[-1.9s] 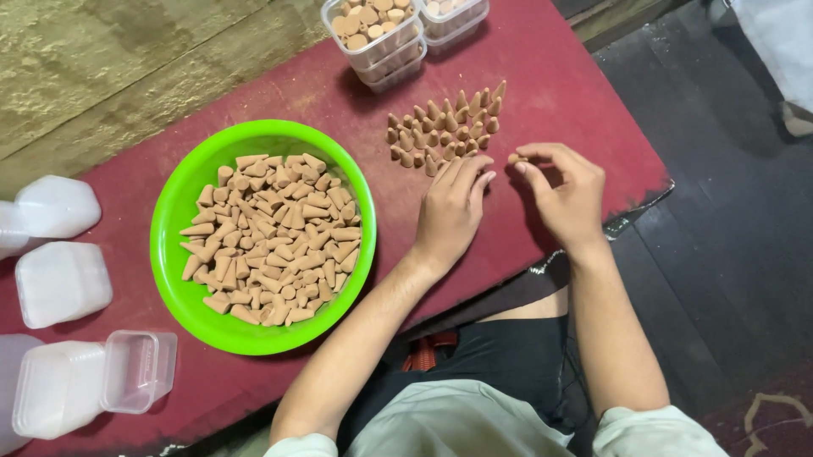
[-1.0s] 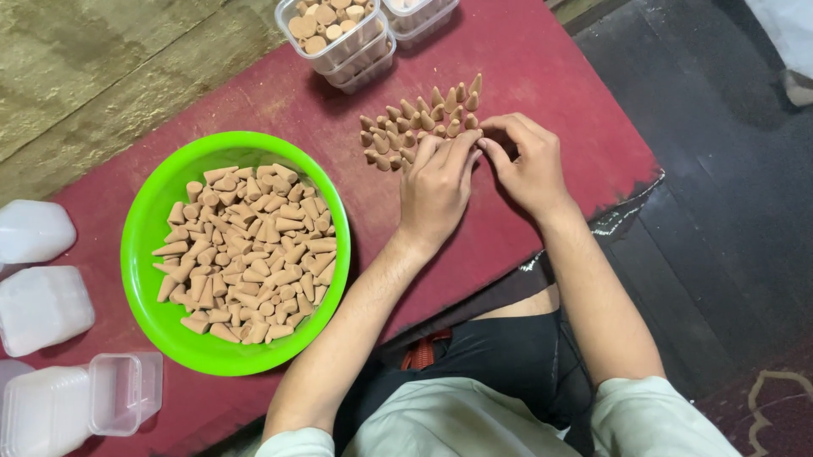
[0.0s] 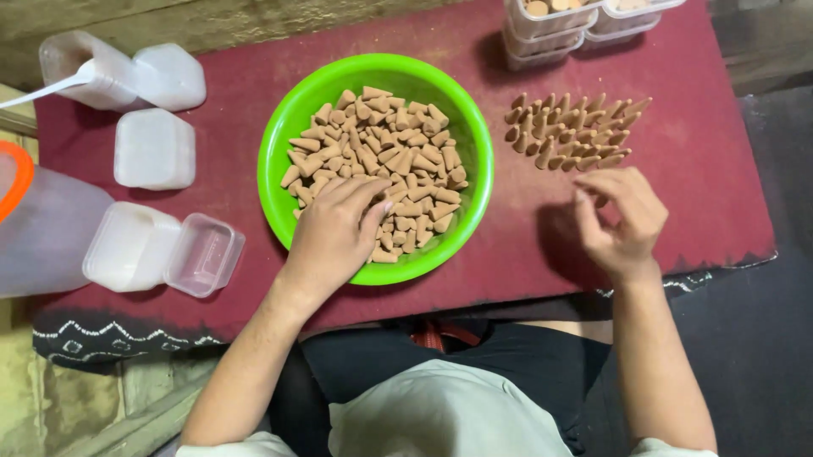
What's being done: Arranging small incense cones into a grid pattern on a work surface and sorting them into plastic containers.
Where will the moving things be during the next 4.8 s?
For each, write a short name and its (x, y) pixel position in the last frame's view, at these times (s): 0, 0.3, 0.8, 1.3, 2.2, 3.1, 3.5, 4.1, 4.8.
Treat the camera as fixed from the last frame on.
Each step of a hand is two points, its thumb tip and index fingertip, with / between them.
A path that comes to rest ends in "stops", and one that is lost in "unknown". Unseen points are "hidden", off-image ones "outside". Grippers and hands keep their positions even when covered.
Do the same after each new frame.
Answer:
left hand: (387, 204)/(388, 183) (391, 200)/(397, 182) (405, 228)/(409, 212) (329, 194)/(331, 184) (376, 202)/(377, 192) (375, 195)/(374, 188) (362, 174)/(370, 164) (406, 192)/(406, 167) (529, 228)/(533, 205)
right hand: (583, 185)/(578, 181) (463, 193)/(451, 182) (434, 201)/(426, 190) (437, 199)/(436, 192) (424, 229)/(418, 223) (432, 197)/(420, 185) (404, 202)/(404, 194) (427, 200)/(423, 187) (533, 232)/(534, 216)

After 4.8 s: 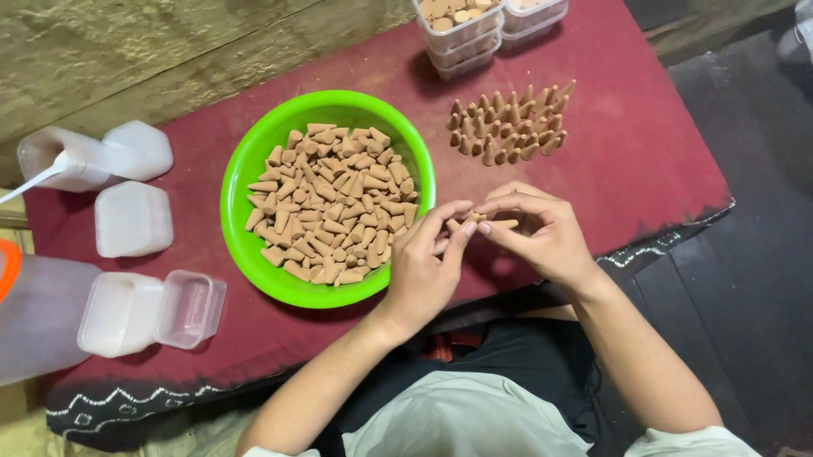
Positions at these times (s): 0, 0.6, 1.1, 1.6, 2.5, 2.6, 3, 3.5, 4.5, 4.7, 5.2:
tan incense cone: (475, 218) (589, 120) (575, 109) (579, 107) (579, 107) (579, 107) (579, 107) (579, 107) hidden hidden hidden
tan incense cone: (503, 225) (554, 157) (587, 114) (587, 99) (587, 96) (587, 96) (587, 96) (587, 96) hidden hidden hidden
tan incense cone: hidden hidden hidden hidden (517, 182) (523, 184) (557, 162) (572, 127) (572, 111) stops
tan incense cone: hidden hidden hidden hidden (489, 190) (492, 191) (487, 188) (473, 172) (567, 124) stops
left hand: (471, 225)/(471, 202) (484, 184)/(487, 178) (482, 163)/(485, 156) (486, 170)/(489, 161) (513, 182)/(515, 172) (517, 183)/(519, 171) (509, 188)/(489, 178) (487, 169)/(483, 159) (480, 262)/(473, 235) (427, 298)/(421, 282) (356, 188)/(352, 176)
right hand: (480, 227)/(477, 212) (586, 121)/(589, 112) (573, 122)/(576, 103) (592, 101)/(592, 94) (548, 172)/(551, 160) (525, 194)/(529, 180) (556, 168)/(560, 154) (575, 131)/(579, 119) (589, 123)/(586, 116) (605, 122)/(599, 115) (490, 202)/(482, 199)

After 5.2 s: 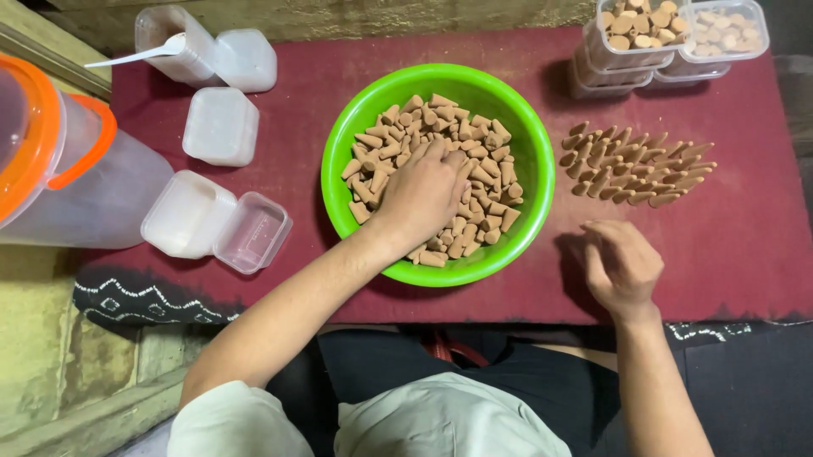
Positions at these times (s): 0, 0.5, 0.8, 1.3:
left hand: (468, 174)/(463, 159) (457, 183)/(451, 177) (450, 179)/(458, 161) (430, 182)/(433, 170)
right hand: (594, 233)/(588, 228) (583, 229)/(574, 226) (548, 222)/(537, 219) (453, 231)/(456, 222)

